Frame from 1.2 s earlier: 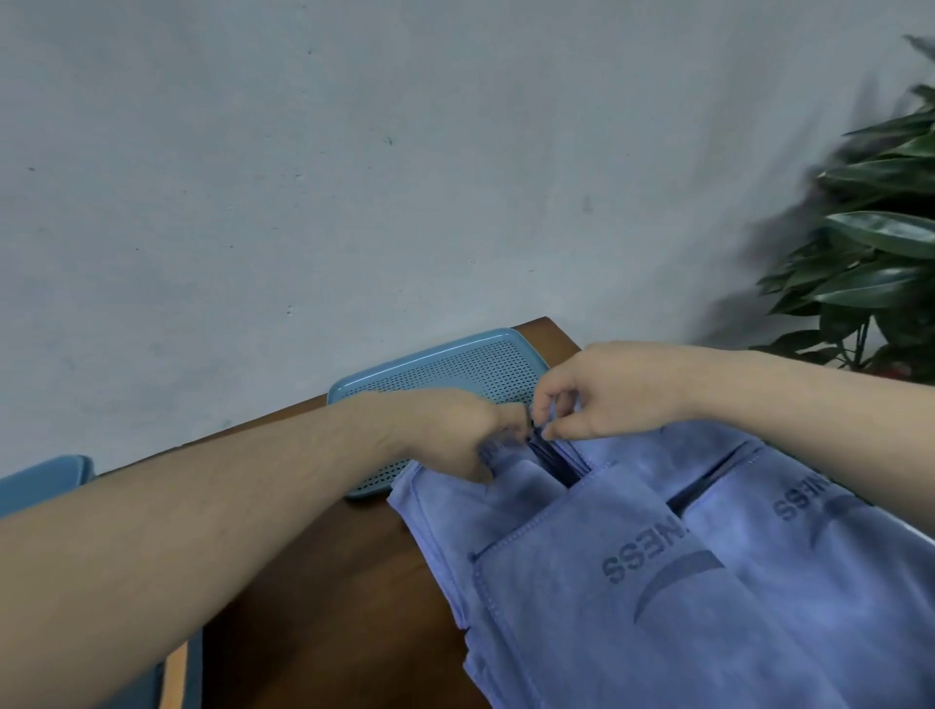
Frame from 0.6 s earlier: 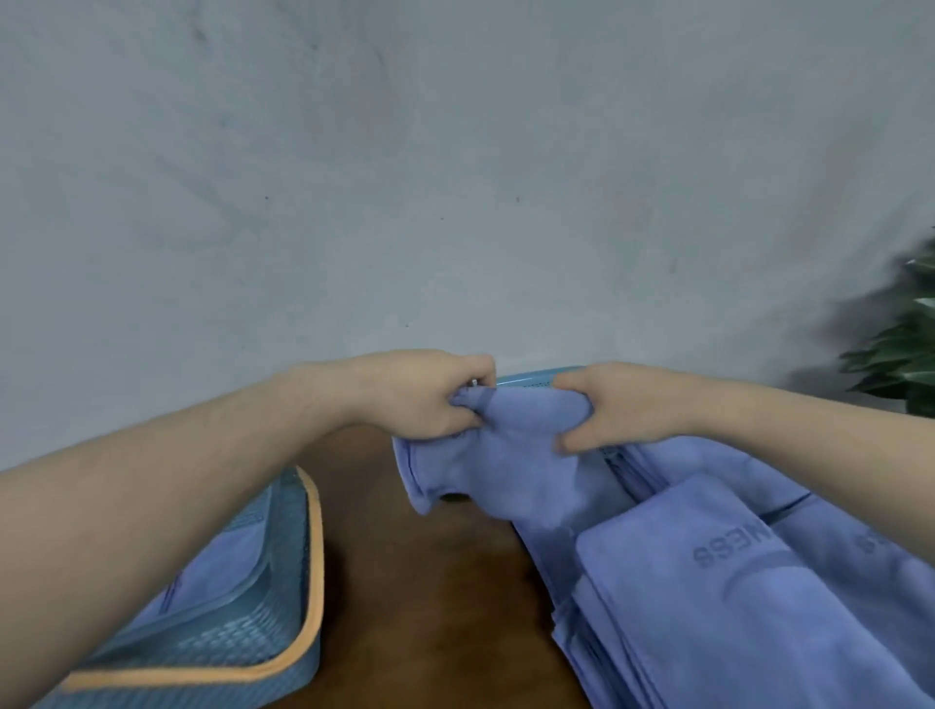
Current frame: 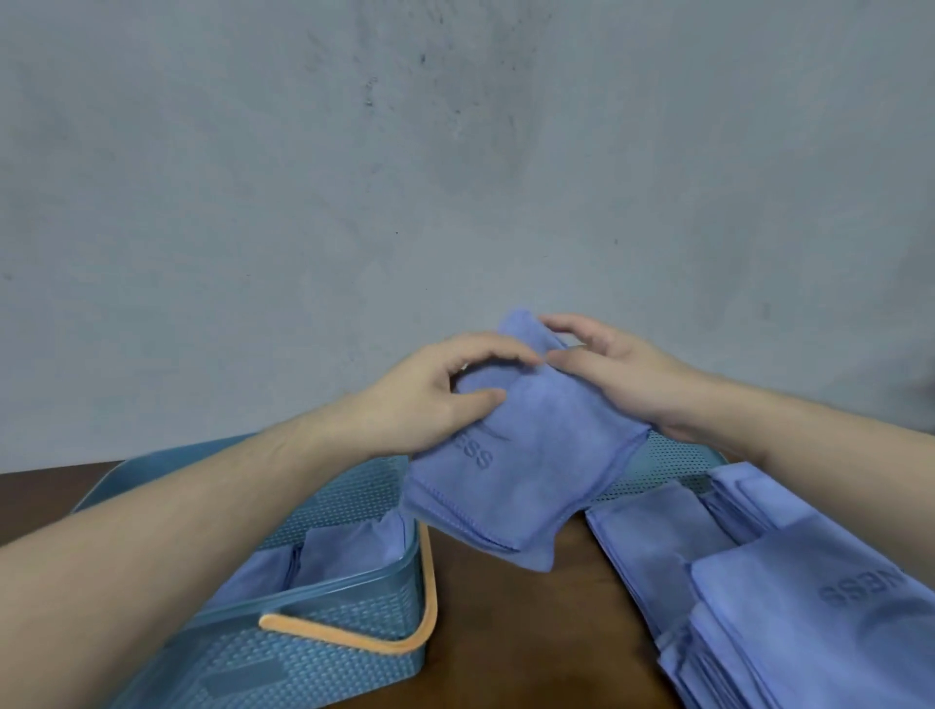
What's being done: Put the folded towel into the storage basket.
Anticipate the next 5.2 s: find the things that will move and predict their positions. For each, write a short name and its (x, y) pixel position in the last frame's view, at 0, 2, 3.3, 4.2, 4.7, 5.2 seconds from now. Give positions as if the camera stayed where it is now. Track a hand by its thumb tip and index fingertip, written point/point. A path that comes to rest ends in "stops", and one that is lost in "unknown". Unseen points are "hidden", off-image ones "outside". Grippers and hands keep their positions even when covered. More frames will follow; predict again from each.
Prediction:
folded blue towel: (519, 453) (214, 618) (185, 608) hidden hidden hidden
right hand: (543, 356)/(524, 331) (270, 559)/(261, 529) (261, 558)/(249, 532) (737, 498)/(718, 482) (736, 496)/(712, 484) (727, 498)/(702, 484)

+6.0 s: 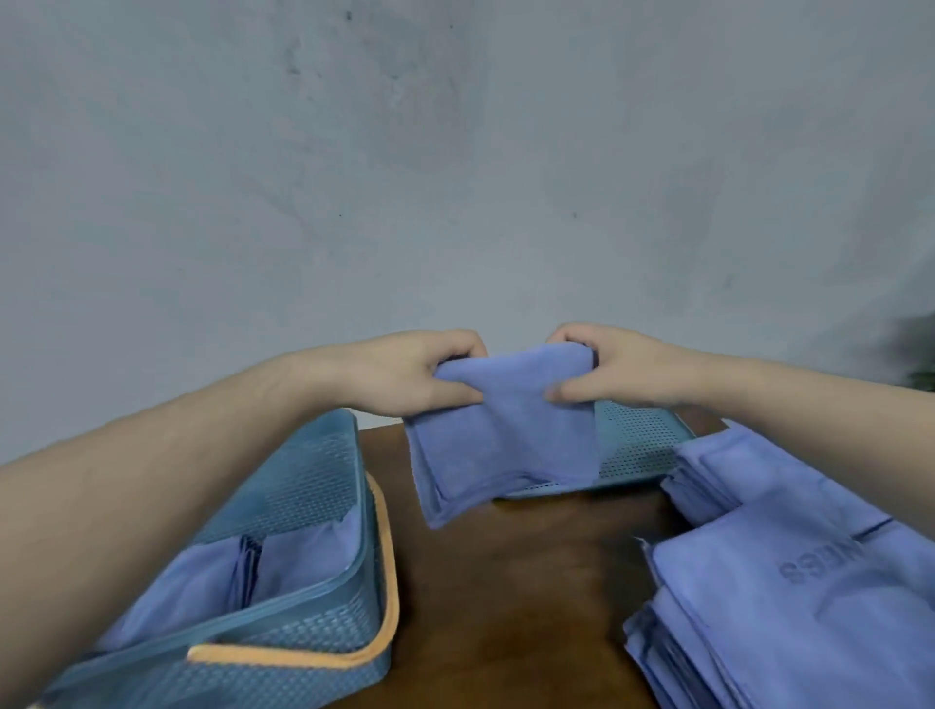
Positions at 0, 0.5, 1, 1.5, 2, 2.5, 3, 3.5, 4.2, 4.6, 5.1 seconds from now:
folded blue towel: (504, 427) (273, 436) (138, 436) (265, 546) (299, 565) (302, 588) (274, 605) (286, 592) (229, 596) stops
left hand: (487, 396)/(485, 383) (271, 384)/(299, 354) (142, 422)/(155, 355) (223, 573)/(273, 516) (258, 586)/(276, 569) (258, 624)/(294, 546) (226, 648)/(286, 592) (202, 686)/(277, 625) (323, 455)/(330, 456) (592, 509)/(585, 496) (835, 607)/(881, 545)
right hand: (547, 396)/(550, 374) (302, 346)/(295, 301) (236, 393)/(239, 389) (295, 482)/(293, 462) (322, 498)/(310, 490) (341, 508)/(314, 518) (285, 588)/(289, 561) (338, 620)/(319, 556) (404, 476)/(404, 456) (689, 529)/(677, 501) (908, 669)/outside

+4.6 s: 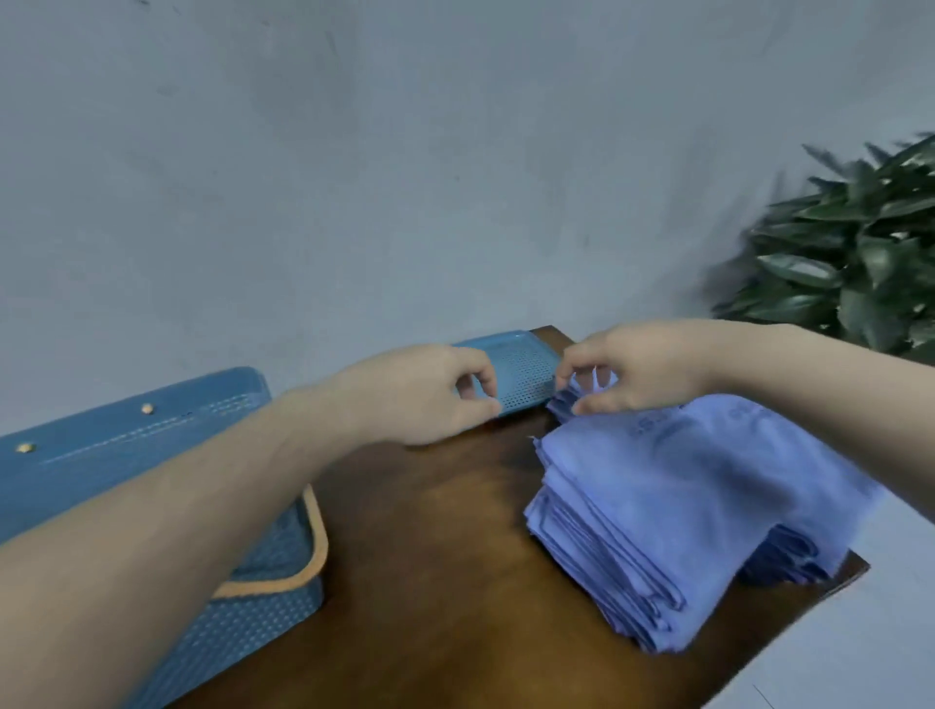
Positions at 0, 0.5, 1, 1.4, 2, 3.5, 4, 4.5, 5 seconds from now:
folded blue towel: (657, 497) (657, 497) (636, 461) (547, 387) (289, 384) (98, 606) (90, 630) (97, 623) (79, 582)
left hand: (499, 403)/(493, 397) (668, 447)/(693, 402) (646, 409)/(637, 392) (542, 355)/(525, 309) (243, 357)/(234, 262) outside/(13, 556) unknown
right hand: (572, 410)/(562, 394) (709, 471)/(735, 449) (688, 422)/(682, 392) (587, 314)/(573, 310) (312, 311)/(311, 224) (68, 610)/(73, 536) (65, 658)/(42, 594) (77, 612)/(35, 563) (200, 462)/(181, 433)

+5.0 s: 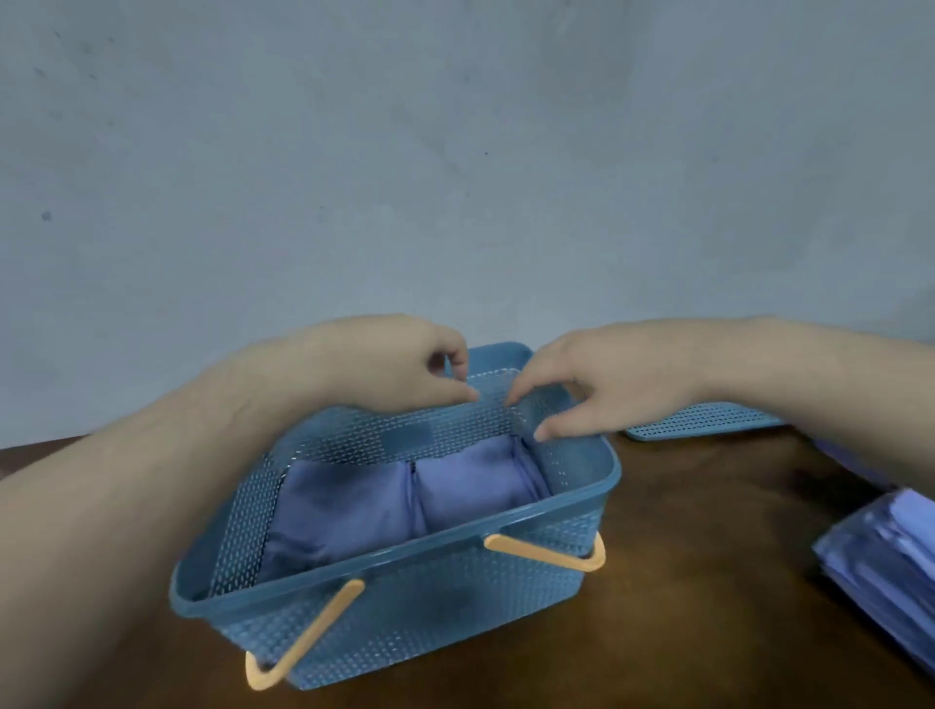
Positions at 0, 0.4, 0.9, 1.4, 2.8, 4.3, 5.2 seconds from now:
folded blue towel: outside outside outside outside (602, 377) (497, 503) (494, 512)
left hand: (478, 392)/(462, 383) (768, 413)/(750, 397) outside outside (568, 375)/(587, 307) (458, 523)/(455, 474) (463, 539)/(469, 472)
right hand: (528, 430)/(496, 399) (827, 438)/(778, 399) outside outside (636, 302)/(629, 278) (530, 491)/(518, 460) (531, 520)/(493, 486)

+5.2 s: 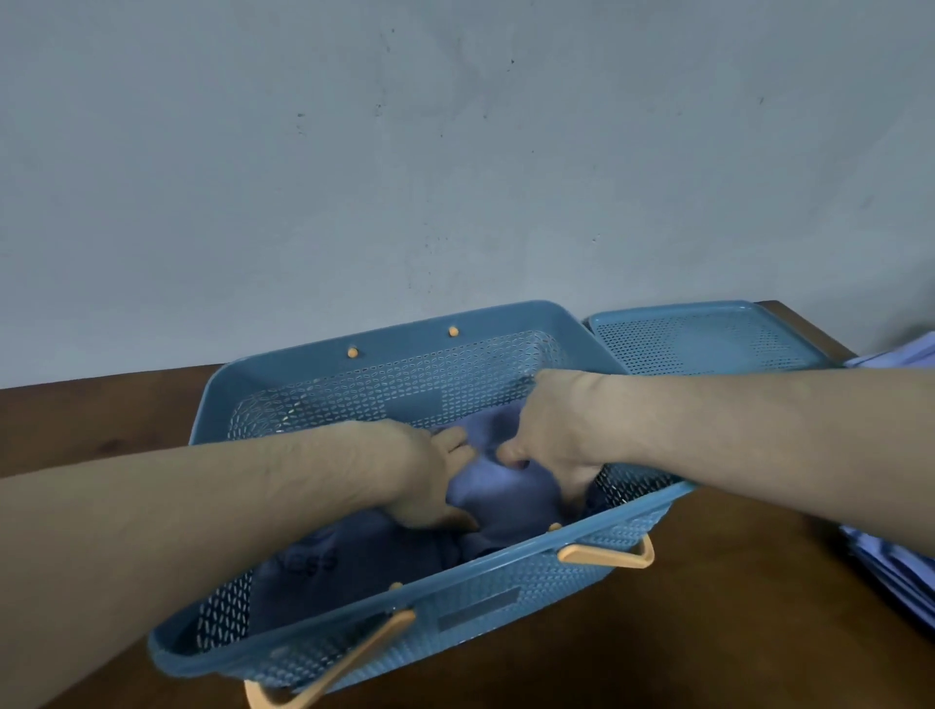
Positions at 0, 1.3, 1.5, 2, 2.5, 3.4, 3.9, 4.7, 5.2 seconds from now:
folded blue towel: (508, 490) hidden hidden hidden (527, 462) stops
folded blue towel: outside outside outside outside outside (546, 339) (353, 454) (365, 501) (368, 520)
left hand: (481, 523)/(479, 444) outside outside outside outside (559, 321)/(550, 245) (295, 443)/(347, 374) (327, 526)/(333, 502) (342, 547)/(362, 497)
right hand: (556, 501)/(507, 461) outside outside outside outside (598, 336)/(614, 242) (398, 448)/(361, 411) (380, 426)/(298, 439) (362, 464)/(307, 459)

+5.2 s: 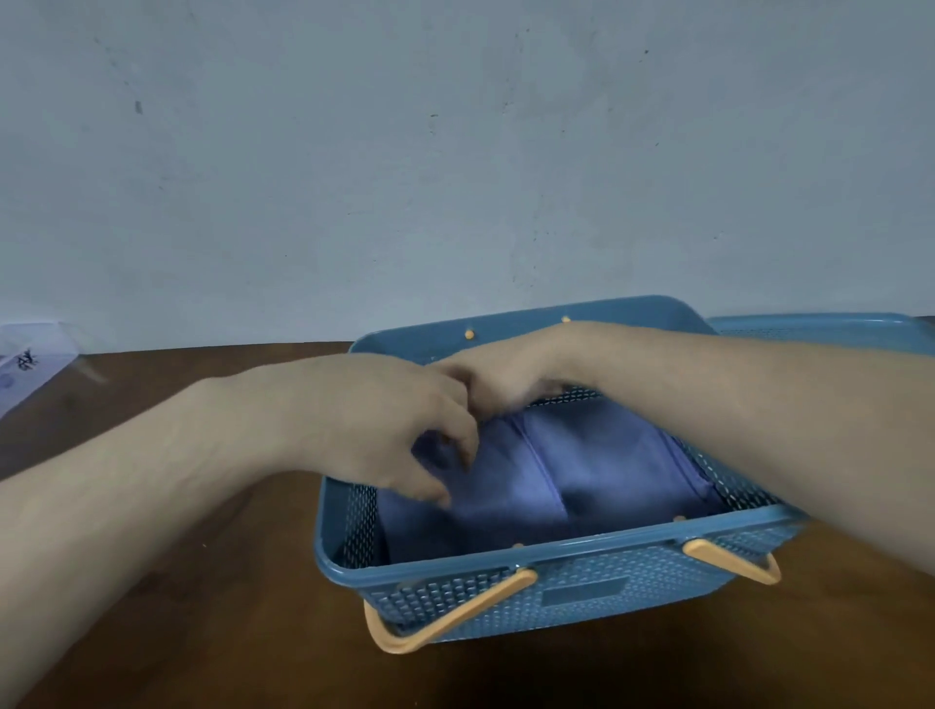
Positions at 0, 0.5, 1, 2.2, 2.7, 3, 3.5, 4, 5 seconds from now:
folded blue towel: (470, 494) (485, 497) (487, 490) hidden hidden hidden hidden (495, 505) (495, 505)
folded blue towel: outside outside outside outside outside outside outside outside (662, 451)
left hand: (462, 507)/(477, 466) (442, 537)/(465, 484) (459, 509)/(457, 454) outside outside outside outside (807, 314)/(865, 194) (610, 483)/(590, 379)
right hand: (471, 440)/(423, 428) (533, 517)/(477, 461) (544, 492)/(495, 442) outside outside outside outside (843, 211)/(837, 139) (640, 388)/(611, 377)

